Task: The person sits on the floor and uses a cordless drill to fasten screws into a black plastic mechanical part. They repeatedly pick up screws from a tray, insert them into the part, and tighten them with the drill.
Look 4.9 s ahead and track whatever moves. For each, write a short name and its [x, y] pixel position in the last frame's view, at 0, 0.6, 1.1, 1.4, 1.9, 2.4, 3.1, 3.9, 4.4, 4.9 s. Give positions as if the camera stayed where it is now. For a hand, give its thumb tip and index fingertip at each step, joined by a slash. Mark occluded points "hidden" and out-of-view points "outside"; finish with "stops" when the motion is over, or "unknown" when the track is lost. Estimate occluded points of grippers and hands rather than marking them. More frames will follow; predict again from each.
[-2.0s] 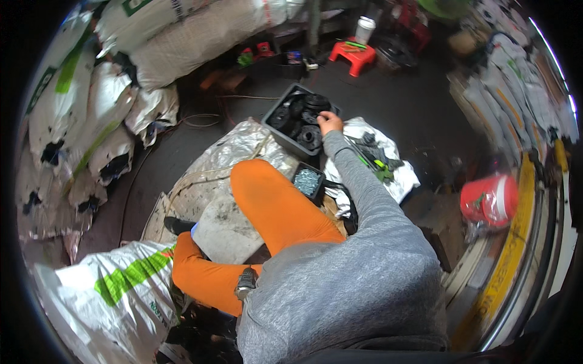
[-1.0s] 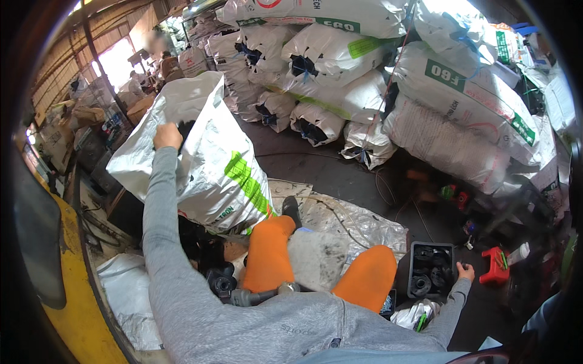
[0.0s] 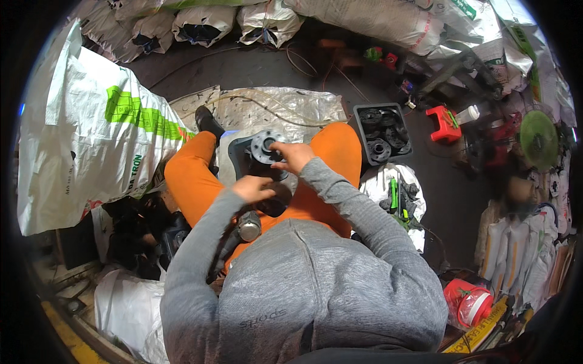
cordless drill: [244, 229] [234, 220] [229, 197] [234, 199] [234, 195] [234, 200] [221, 167] [224, 176] [231, 163] [237, 165]
square black plastic horn: [250, 164] [255, 156] [255, 156] [255, 156] [255, 156] [255, 156] [253, 159] [261, 154] [254, 156] [254, 156]
round black plastic flange: [268, 147] [254, 156] [256, 153] [256, 153] [256, 153] [256, 153] [249, 160] stops
handful of silver screws: hidden hidden [284, 173] [278, 174] [274, 175] [267, 181] hidden hidden hidden hidden
left hand: [267, 195]/[266, 179] [232, 235]/[225, 207] [239, 221]/[233, 188] [242, 222]/[238, 195] [239, 216]/[236, 197] [237, 217]/[232, 187] [225, 189]/[222, 177] [227, 199]/[223, 188] [231, 187]/[229, 175] [234, 188]/[235, 172]
right hand: [275, 167]/[273, 148] [265, 158]/[262, 150] [282, 161]/[271, 151] [278, 162]/[271, 153] [272, 161]/[269, 156] [267, 166]/[259, 163] [257, 158]/[261, 162] [258, 164]/[261, 170] [256, 158]/[260, 161] [256, 158]/[261, 162]

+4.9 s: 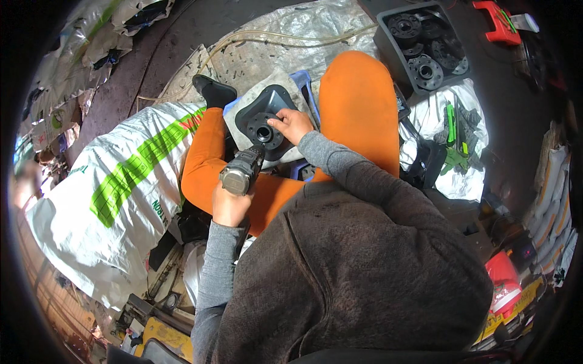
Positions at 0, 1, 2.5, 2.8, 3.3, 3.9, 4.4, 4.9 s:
cordless drill: [241, 171] [243, 217] [240, 216] [251, 221] [231, 206] [220, 163] [229, 156] [226, 160]
handful of silver screws: hidden [293, 151] [291, 164] [288, 161] hidden hidden hidden hidden
left hand: [252, 187]/[246, 169] [261, 229]/[250, 217] [257, 232]/[247, 218] [258, 230]/[248, 207] [245, 220]/[237, 208] [233, 176]/[224, 158] [232, 171]/[226, 152] [232, 178]/[228, 160]
right hand: [270, 123]/[278, 121] [285, 144]/[275, 134] [287, 157]/[285, 160] [285, 157]/[286, 159] [280, 141]/[276, 147] [266, 110]/[283, 116] [265, 112]/[278, 119] [264, 113]/[278, 120]

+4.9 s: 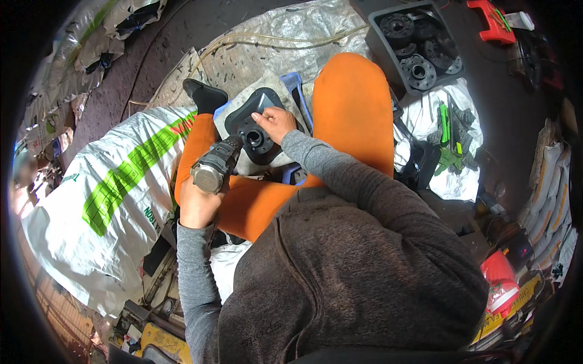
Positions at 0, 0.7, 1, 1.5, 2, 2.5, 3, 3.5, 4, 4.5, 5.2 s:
cordless drill: [216, 166] [206, 173] [202, 180] [262, 214] [267, 212] [267, 212] [267, 212] [267, 212] [261, 207] [210, 168] [212, 166]
left hand: [222, 184]/[218, 166] [219, 187]/[212, 173] [217, 193]/[210, 181] [253, 235]/[247, 207] [245, 138]/[238, 133] [235, 132]/[236, 134] [254, 120]/[250, 122] [252, 126]/[239, 114] [265, 222]/[247, 201] [228, 177]/[222, 167] [231, 174]/[223, 165]
right hand: [254, 117]/[268, 123] [247, 116]/[253, 117] [248, 115]/[254, 117] [260, 105]/[261, 111] [267, 108]/[270, 112] [269, 110]/[278, 116] [267, 110]/[276, 117] [263, 109]/[270, 114] [254, 112]/[262, 111] [252, 117]/[259, 115] [251, 118]/[259, 115]

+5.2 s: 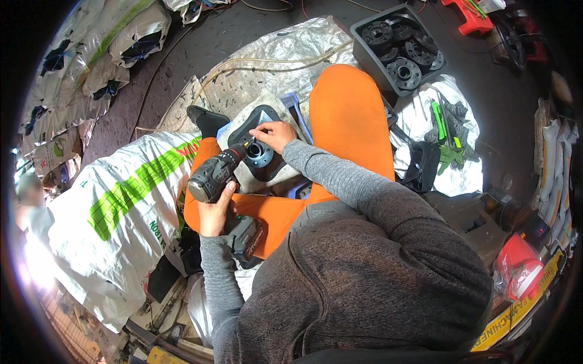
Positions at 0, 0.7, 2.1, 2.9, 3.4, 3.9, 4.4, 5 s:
cordless drill: [215, 177] [223, 159] [225, 231] [224, 211] [234, 183] [245, 179] [231, 193] [241, 227]
left hand: [234, 184]/[226, 178] [230, 179]/[227, 165] [247, 245]/[241, 233] [243, 228]/[237, 216] [245, 201]/[244, 189] [246, 202]/[245, 186] [249, 208]/[243, 194] [258, 243]/[251, 229]
right hand: [252, 135]/[259, 133] [255, 133]/[259, 137] [269, 160]/[259, 163] [278, 161]/[277, 164] [266, 158]/[270, 158] [263, 167]/[266, 168] [270, 153]/[273, 155] [273, 146]/[260, 168]

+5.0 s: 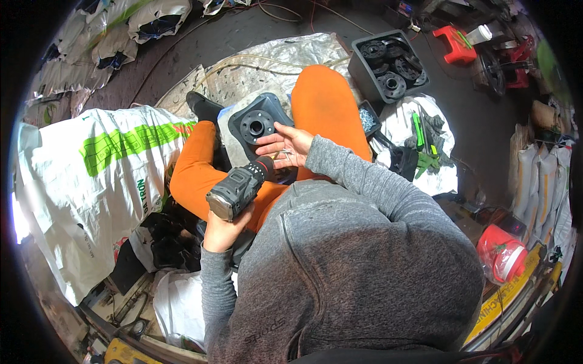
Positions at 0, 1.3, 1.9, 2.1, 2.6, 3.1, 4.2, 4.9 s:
cordless drill: [238, 189] [228, 179] [211, 154] [211, 147] [214, 140] [215, 140] [246, 234] [246, 234]
square black plastic horn: [260, 123] [260, 123] [259, 128] [257, 129] [260, 128] [259, 127] [192, 250] [210, 236]
round black plastic flange: [257, 126] [257, 126] [253, 133] [252, 135] [251, 138] [252, 136] [180, 245] [211, 231]
handful of silver screws: [284, 153] [268, 142] hidden hidden hidden hidden hidden hidden
left hand: [251, 209]/[246, 195] [244, 199]/[237, 183] [223, 174]/[217, 156] [219, 165]/[216, 150] [216, 159]/[220, 144] [220, 161]/[219, 146] [191, 261]/[190, 267] [65, 184]/[58, 177]
right hand: [276, 124]/[259, 144] [266, 132]/[258, 131] [269, 128]/[272, 135] [261, 123]/[267, 129] [254, 126]/[262, 134] [254, 125]/[268, 135] [271, 97]/[275, 101] [358, 73]/[356, 79]

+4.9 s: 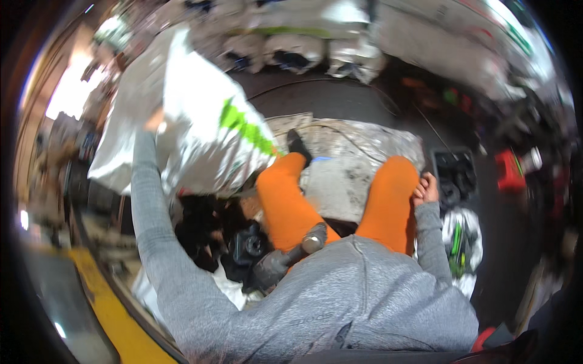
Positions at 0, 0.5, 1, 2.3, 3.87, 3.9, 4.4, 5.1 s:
cordless drill: [291, 255] [291, 255] [291, 255] [306, 237] [305, 217] [305, 217] [303, 174] [308, 165]
square black plastic horn: hidden hidden [320, 175] [337, 187] [337, 187] [337, 187] [336, 185] [335, 182]
round black plastic flange: hidden hidden [460, 183] [338, 183] [338, 182] [338, 182] [334, 184] [329, 181]
left hand: [168, 111]/[163, 101] [197, 100]/[188, 93] [299, 147]/[300, 151] [304, 252]/[303, 224] [306, 235]/[304, 212] [306, 234]/[303, 213] [303, 193]/[301, 181] [305, 182]/[304, 175]
right hand: [429, 173]/[426, 178] [452, 197]/[453, 198] [463, 180]/[471, 174] [344, 197]/[341, 184] [341, 203]/[334, 203] [340, 203]/[334, 203] [346, 184]/[349, 187] [337, 179]/[336, 182]

